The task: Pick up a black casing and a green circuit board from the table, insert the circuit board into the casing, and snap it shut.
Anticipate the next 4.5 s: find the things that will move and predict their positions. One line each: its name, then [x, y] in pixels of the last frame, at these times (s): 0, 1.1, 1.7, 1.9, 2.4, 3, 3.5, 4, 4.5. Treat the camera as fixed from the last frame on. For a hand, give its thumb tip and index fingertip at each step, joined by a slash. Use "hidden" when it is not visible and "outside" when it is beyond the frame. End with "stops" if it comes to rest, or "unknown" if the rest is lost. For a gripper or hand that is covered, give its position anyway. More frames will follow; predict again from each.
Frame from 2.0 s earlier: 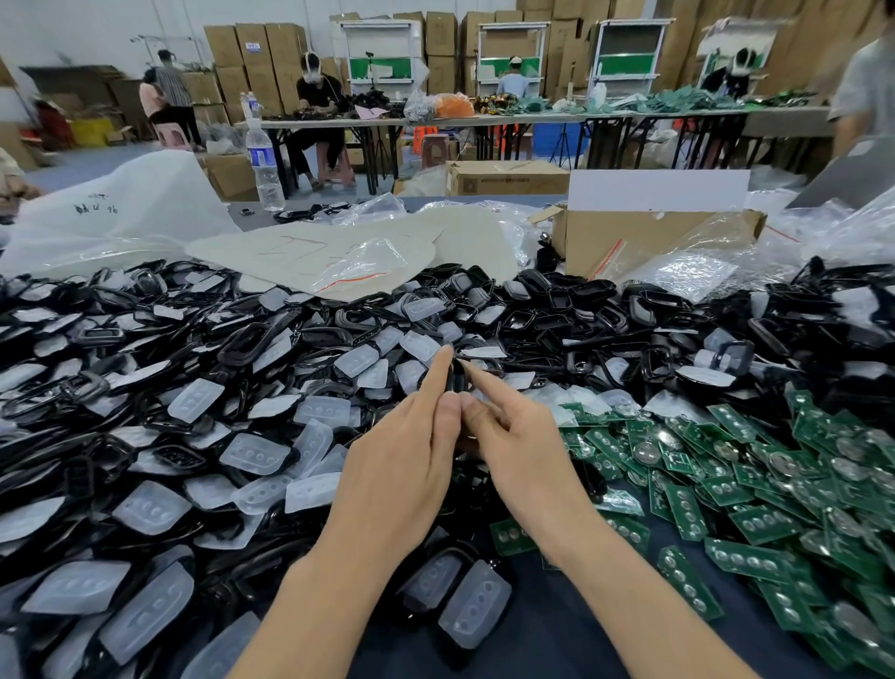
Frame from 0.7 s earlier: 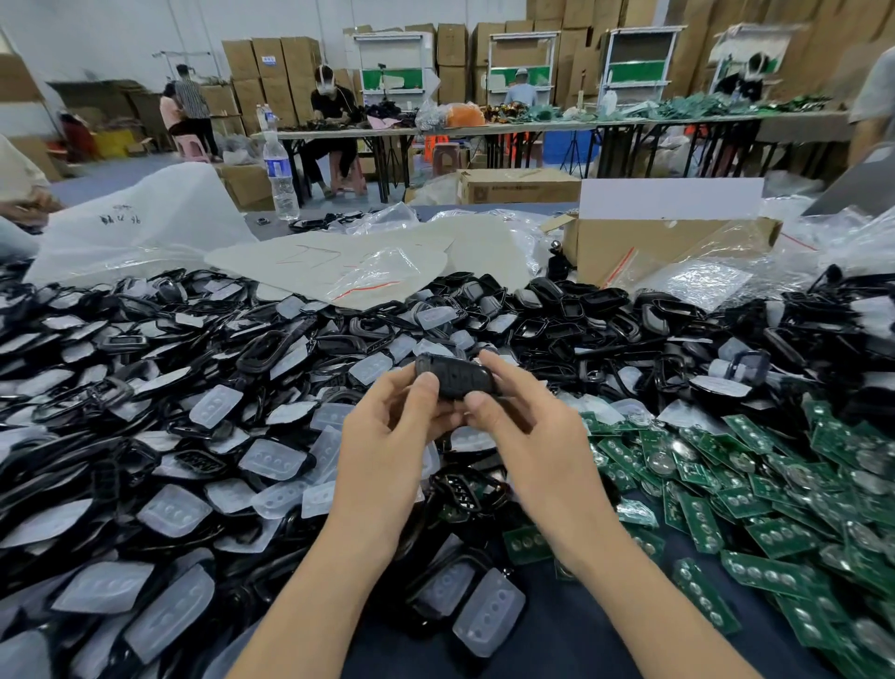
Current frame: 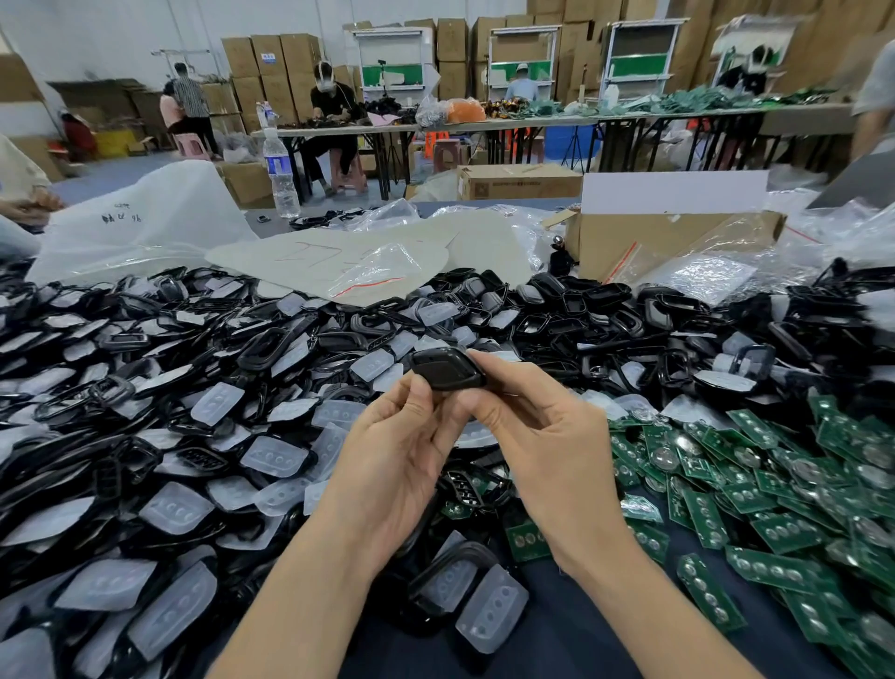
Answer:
assembled black remote control: [446, 368] [450, 375] [453, 383] [465, 367] [458, 371] [452, 378] [478, 378] [465, 383] [475, 382]
left hand: [430, 380]/[460, 369] [420, 373]/[435, 362] [424, 377]/[439, 366] [471, 389]/[475, 379] [456, 387]/[464, 386] [440, 376]/[481, 380] [485, 390]/[482, 368] [432, 392]/[450, 379] [451, 398]/[467, 378]
right hand: [462, 394]/[467, 350] [472, 401]/[458, 373] [464, 402]/[452, 392] [475, 398]/[457, 390] [466, 402]/[446, 396] [481, 372]/[457, 355] [495, 376]/[496, 357] [492, 372]/[445, 365] [503, 369]/[471, 354]

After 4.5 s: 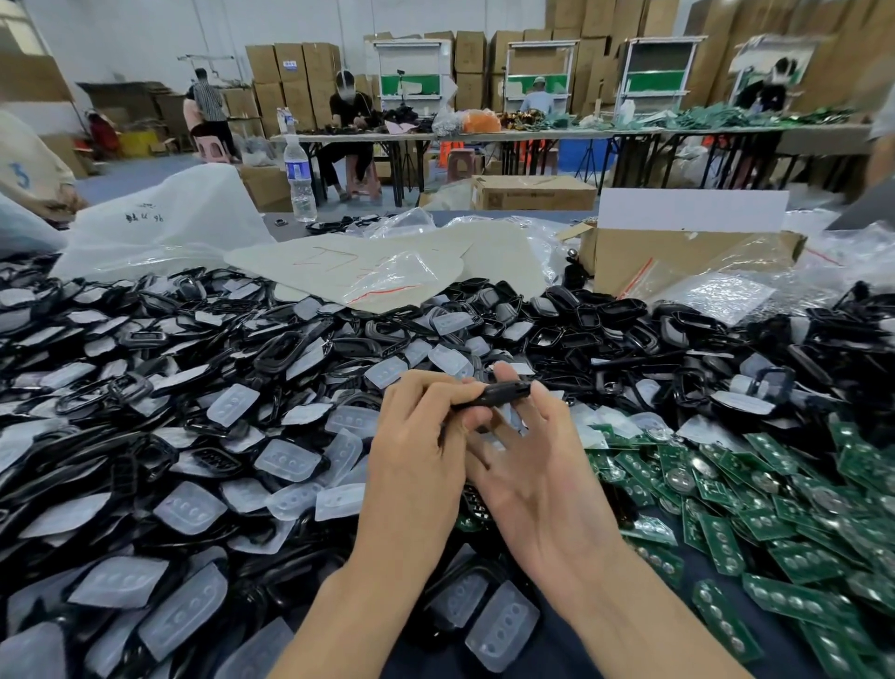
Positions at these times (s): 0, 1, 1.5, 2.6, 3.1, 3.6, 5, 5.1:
left hand: [467, 410]/[484, 391] [463, 398]/[483, 387] [496, 395]/[494, 370] [481, 408]/[487, 390] [480, 401]/[483, 388] [465, 406]/[471, 389] [497, 412]/[491, 398] [493, 416]/[489, 399]
right hand: [522, 384]/[489, 367] [520, 388]/[490, 369] [538, 379]/[492, 378] [487, 399]/[487, 366] [516, 380]/[510, 354] [487, 411]/[482, 394] [503, 398]/[505, 394] [499, 401]/[505, 397]

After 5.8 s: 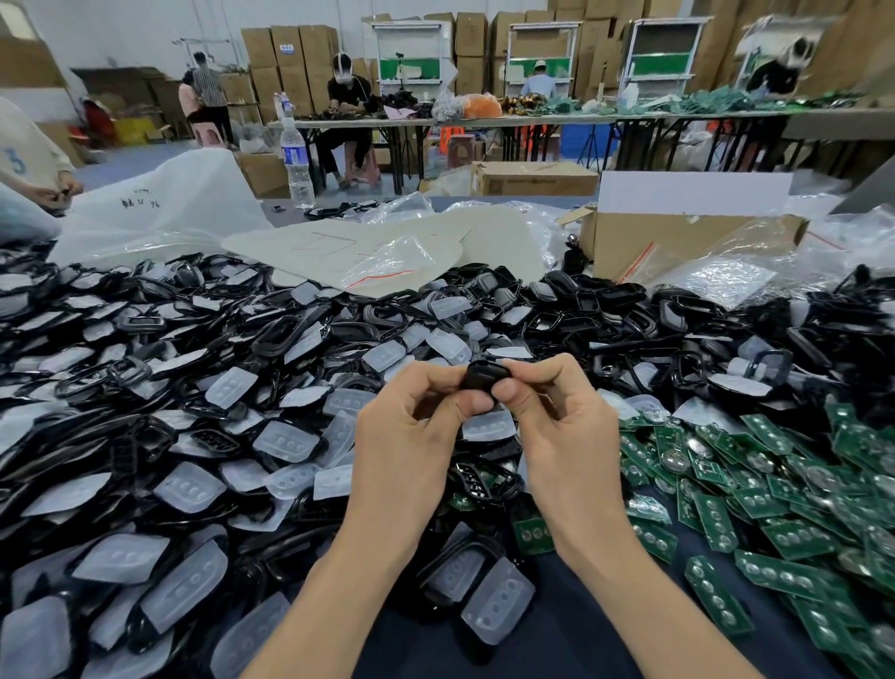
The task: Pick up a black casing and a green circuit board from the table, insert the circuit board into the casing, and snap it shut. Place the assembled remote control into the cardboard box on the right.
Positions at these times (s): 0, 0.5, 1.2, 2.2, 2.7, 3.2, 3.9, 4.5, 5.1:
green circuit board: hidden hidden hidden hidden hidden hidden hidden [458, 354] [451, 335]
left hand: [482, 395]/[482, 381] [461, 379]/[469, 369] [463, 372]/[467, 355] unknown

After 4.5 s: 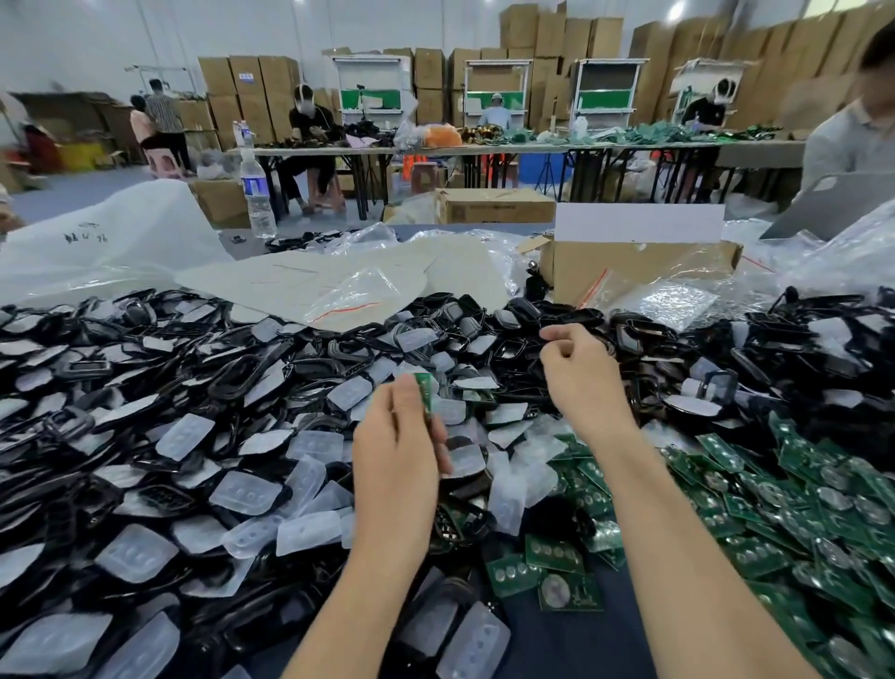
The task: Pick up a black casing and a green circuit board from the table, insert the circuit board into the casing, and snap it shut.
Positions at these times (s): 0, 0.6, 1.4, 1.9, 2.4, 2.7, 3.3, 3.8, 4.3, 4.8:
green circuit board: [422, 392] [415, 373] [446, 377] [454, 374] [463, 391] stops
black plastic casing: hidden hidden [471, 389] [490, 401] [476, 400] [461, 380] [528, 398] [466, 386] stops
left hand: [407, 376]/[438, 405] [416, 377]/[430, 386] [436, 381]/[459, 377] [445, 379]/[460, 371] [452, 390]/[461, 371] [448, 391]/[451, 385] [443, 384]/[446, 370] [440, 384]/[438, 379] [441, 387]/[444, 384] [444, 384]/[448, 384]
right hand: [552, 343]/[540, 330] [517, 375]/[524, 380] [464, 397]/[462, 367] [482, 408]/[481, 344] [473, 401]/[466, 359] [481, 399]/[460, 363] [515, 374]/[512, 373] [471, 399]/[460, 362] [465, 403]/[452, 368] [463, 403]/[446, 371]

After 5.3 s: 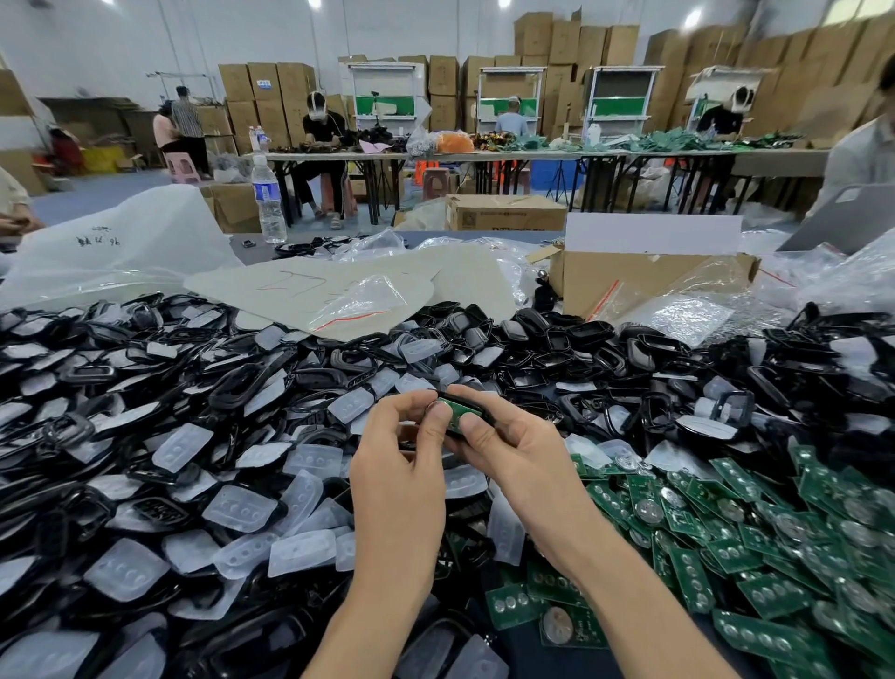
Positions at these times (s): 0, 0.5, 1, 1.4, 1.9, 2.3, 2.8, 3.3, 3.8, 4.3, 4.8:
green circuit board: [459, 414] [455, 412] [454, 413] [460, 414] [461, 412] [465, 404] [460, 406] [423, 385] [416, 389] [438, 397] [457, 405]
black plastic casing: [464, 409] [462, 406] [462, 410] [464, 409] [457, 408] [469, 410] [467, 410] [475, 407] [480, 403] [481, 398] [469, 396]
left hand: [440, 401]/[440, 399] [433, 399]/[437, 399] [431, 399]/[434, 399] [439, 397]/[439, 396] [443, 394]/[430, 380] [460, 413]/[457, 392] [451, 411]/[444, 401] [414, 387]/[412, 374] [412, 392]/[414, 381] [430, 396]/[424, 379] [445, 406]/[449, 397]
right hand: [464, 418]/[448, 390] [461, 420]/[449, 387] [458, 426]/[449, 386] [460, 418]/[447, 386] [463, 413]/[447, 383] [472, 410]/[457, 380] [469, 409]/[453, 380] [490, 400]/[475, 384] [498, 399]/[484, 377] [501, 403]/[487, 373] [486, 405]/[472, 375]

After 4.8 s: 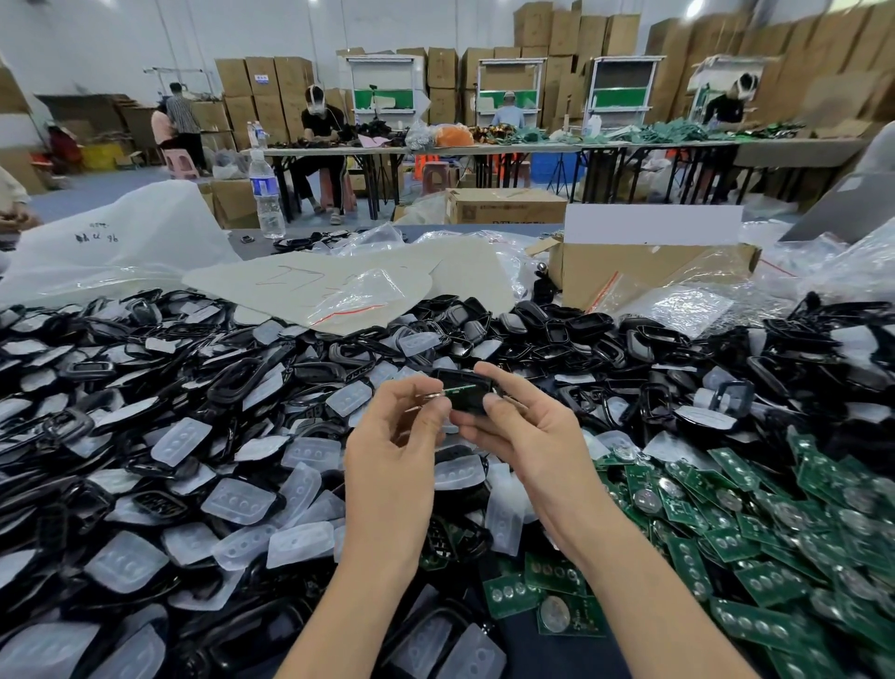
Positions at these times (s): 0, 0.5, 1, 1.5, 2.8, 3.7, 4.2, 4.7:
green circuit board: [453, 396] [461, 406] [450, 405] [447, 404] [448, 405] [643, 350] [608, 352] [477, 379]
black plastic casing: [466, 388] [473, 388] [468, 398] [456, 397] [452, 405] [637, 354] [602, 357] [475, 385]
left hand: [441, 398]/[445, 388] [451, 410]/[464, 402] [441, 398]/[443, 391] [435, 399]/[435, 392] [443, 404]/[438, 404] [540, 399]/[544, 390] [590, 621]/[589, 586] [452, 530]/[445, 542]
right hand: [483, 397]/[468, 366] [495, 397]/[481, 369] [484, 401]/[467, 369] [471, 409]/[454, 377] [459, 412]/[451, 383] [637, 357]/[624, 345] [603, 364]/[591, 353] [482, 387]/[495, 377]

